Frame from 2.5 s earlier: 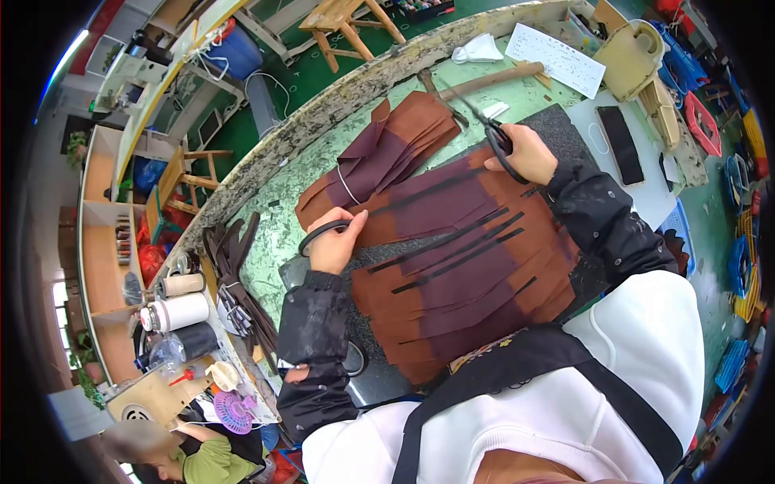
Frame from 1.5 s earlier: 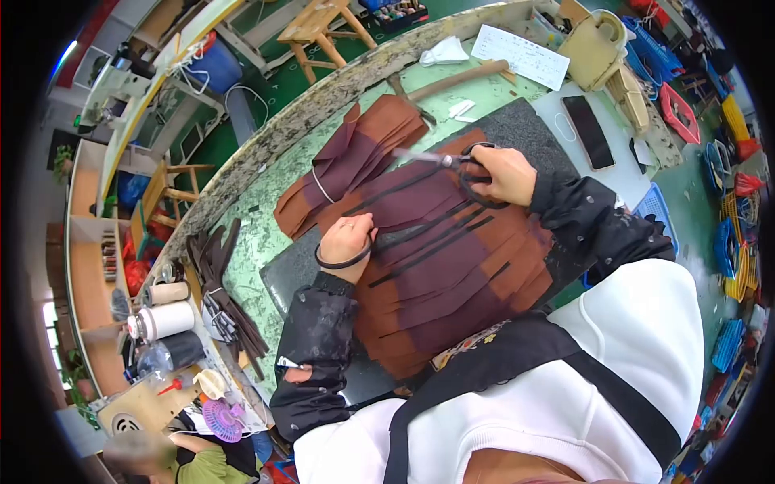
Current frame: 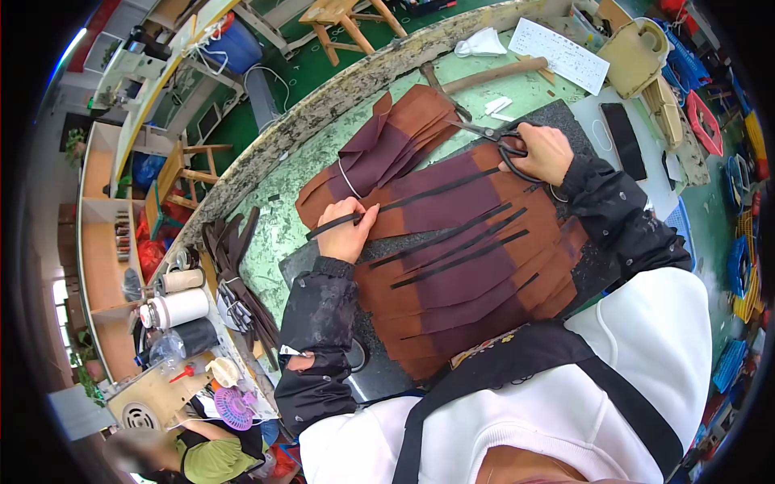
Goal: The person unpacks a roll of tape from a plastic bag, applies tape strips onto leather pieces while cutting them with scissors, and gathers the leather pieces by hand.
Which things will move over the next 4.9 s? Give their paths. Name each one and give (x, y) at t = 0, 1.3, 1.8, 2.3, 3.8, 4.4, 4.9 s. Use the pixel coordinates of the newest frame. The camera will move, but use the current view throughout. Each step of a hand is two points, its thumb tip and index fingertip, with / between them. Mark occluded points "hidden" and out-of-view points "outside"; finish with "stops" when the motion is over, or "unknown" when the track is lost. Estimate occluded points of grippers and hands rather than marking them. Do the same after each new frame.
black-handled scissors: (492, 133) (507, 207) (468, 141) (526, 168) (417, 186) (560, 165) (479, 227)
black tape roll: (333, 225) (377, 332) (410, 297) (393, 274) (389, 288) (370, 308) (415, 345)
brown and purple leather piece: (434, 198) (445, 250) (456, 244) hidden hidden hidden hidden
brown and purple leather piece: hidden hidden hidden hidden (418, 234) (451, 245) hidden
left hand: (372, 209)/(361, 221) (404, 315)/(408, 308) (448, 288)/(439, 277) (449, 279)/(439, 260) (425, 278)/(411, 260) (403, 294)/(394, 280) (450, 327)/(444, 316)
right hand: (505, 164)/(522, 155) (529, 227)/(529, 206) (486, 181)/(495, 165) (545, 205)/(559, 183) (441, 237)/(459, 203) (531, 207)/(543, 195) (504, 256)/(512, 233)

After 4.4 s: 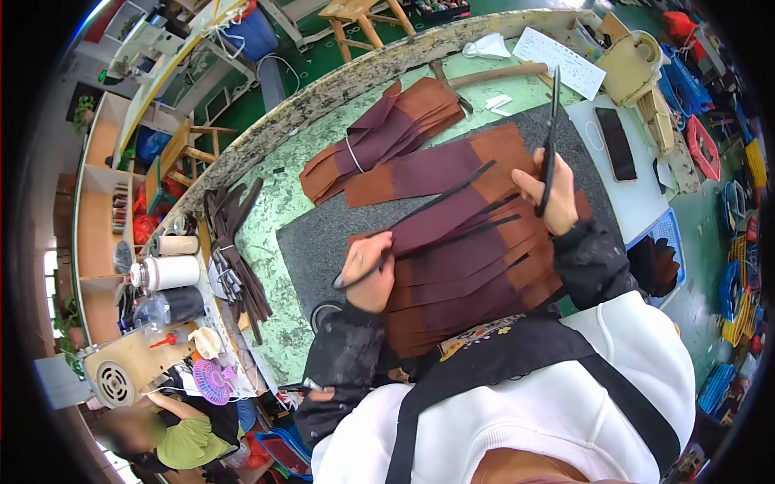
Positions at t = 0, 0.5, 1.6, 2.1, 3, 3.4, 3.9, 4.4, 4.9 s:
black-handled scissors: (550, 143) (473, 201) (465, 152) (481, 106) (442, 188) (413, 214) (465, 139) (454, 163) (502, 188)
black tape roll: (362, 271) (404, 312) (410, 228) (324, 228) (321, 225) (326, 232) (360, 237) (346, 214) (396, 279)
left hand: (396, 260)/(389, 243) (440, 297)/(435, 284) (468, 222)/(451, 202) (358, 210)/(352, 217) (353, 207)/(353, 213) (351, 210)/(353, 213) (390, 214)/(387, 211) (378, 219)/(378, 211) (441, 268)/(436, 257)
right hand: (523, 180)/(535, 170) (496, 231)/(505, 210) (454, 205)/(466, 182) (484, 143)/(496, 129) (449, 186)/(473, 223) (405, 192)/(437, 252) (483, 171)/(486, 144) (492, 169)/(487, 149) (498, 244)/(506, 222)

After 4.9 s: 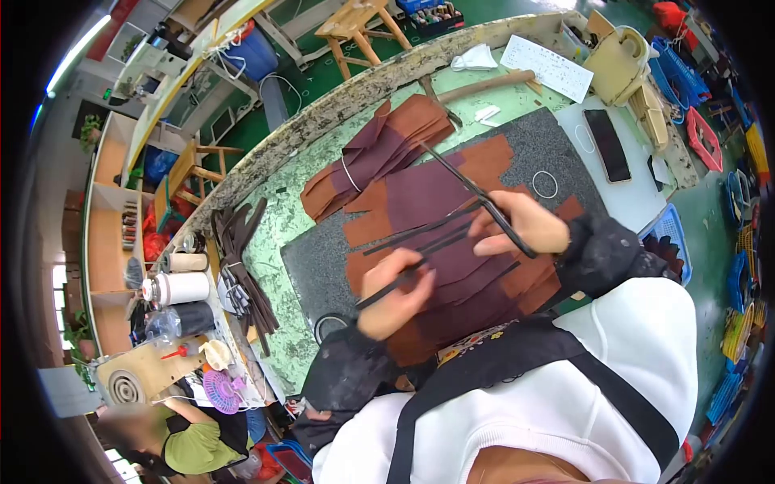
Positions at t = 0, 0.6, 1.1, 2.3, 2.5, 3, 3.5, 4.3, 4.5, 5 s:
black-handled scissors: (483, 200) (474, 121) (408, 214) (438, 197) (445, 201) (445, 196) (485, 164) (468, 199) (472, 190) (458, 159)
black tape roll: (386, 289) (310, 235) (315, 231) (375, 279) (353, 297) (336, 321) (344, 257) (346, 309) (355, 317) (354, 319)
brown and purple leather piece: (426, 201) (426, 201) (426, 201) (420, 224) (420, 229) (411, 247) hidden hidden hidden hidden
brown and purple leather piece: hidden hidden hidden (421, 182) (421, 182) (421, 182) (433, 188) (434, 223) (433, 231) (425, 219)
left hand: (429, 278)/(423, 268) (347, 220)/(341, 229) (343, 212)/(345, 223) (405, 269)/(403, 257) (378, 278)/(381, 267) (366, 305)/(370, 295) (370, 237)/(374, 223) (365, 269)/(375, 254) (376, 294)/(379, 279) (366, 291)/(373, 275)
right hand: (482, 253)/(490, 232) (480, 158)/(493, 143) (410, 190)/(435, 248) (471, 200)/(466, 185) (480, 202)/(475, 188) (481, 193)/(473, 184) (507, 184)/(511, 165) (505, 196)/(496, 180) (507, 198)/(499, 182) (486, 158)/(482, 148)

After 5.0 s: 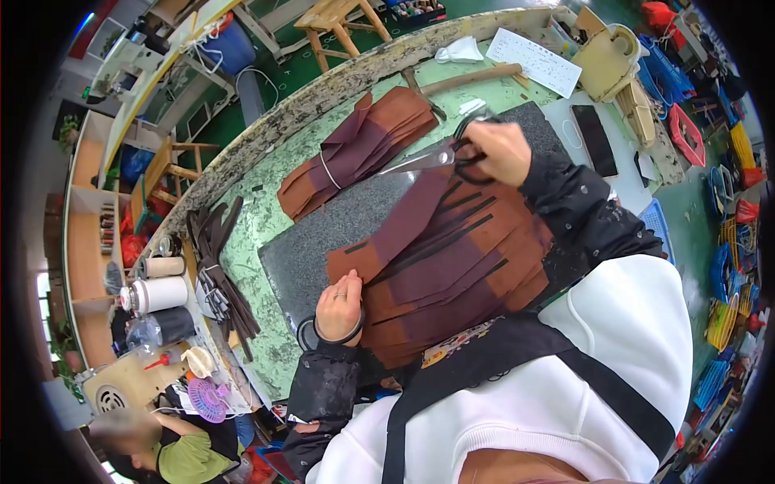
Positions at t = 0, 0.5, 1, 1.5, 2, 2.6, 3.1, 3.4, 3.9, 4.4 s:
black-handled scissors: (444, 155) (476, 185) (488, 141) (465, 188) (393, 273) (506, 131) stops
black tape roll: (339, 324) (358, 302) (291, 295) (313, 290) (304, 289) (292, 275) (313, 288) (313, 288) (313, 288) hidden
brown and purple leather piece: (409, 218) (411, 235) (411, 235) (411, 235) (411, 235) hidden hidden hidden hidden hidden
left hand: (350, 294)/(357, 277) (400, 287)/(397, 269) (325, 272)/(323, 275) (343, 271)/(338, 278) (331, 268)/(339, 276) (298, 286)/(284, 281) (450, 308)/(433, 259) (473, 317)/(467, 277) (440, 252)/(411, 223) (447, 254)/(438, 229)
right hand: (474, 154)/(471, 144) (466, 226)/(477, 213) (474, 175)/(490, 165) (450, 206)/(465, 218) (396, 254)/(426, 299) (444, 250)/(430, 210) (538, 213)/(535, 193) (548, 244)/(548, 229) (537, 275)/(536, 254) (530, 261)/(540, 236)

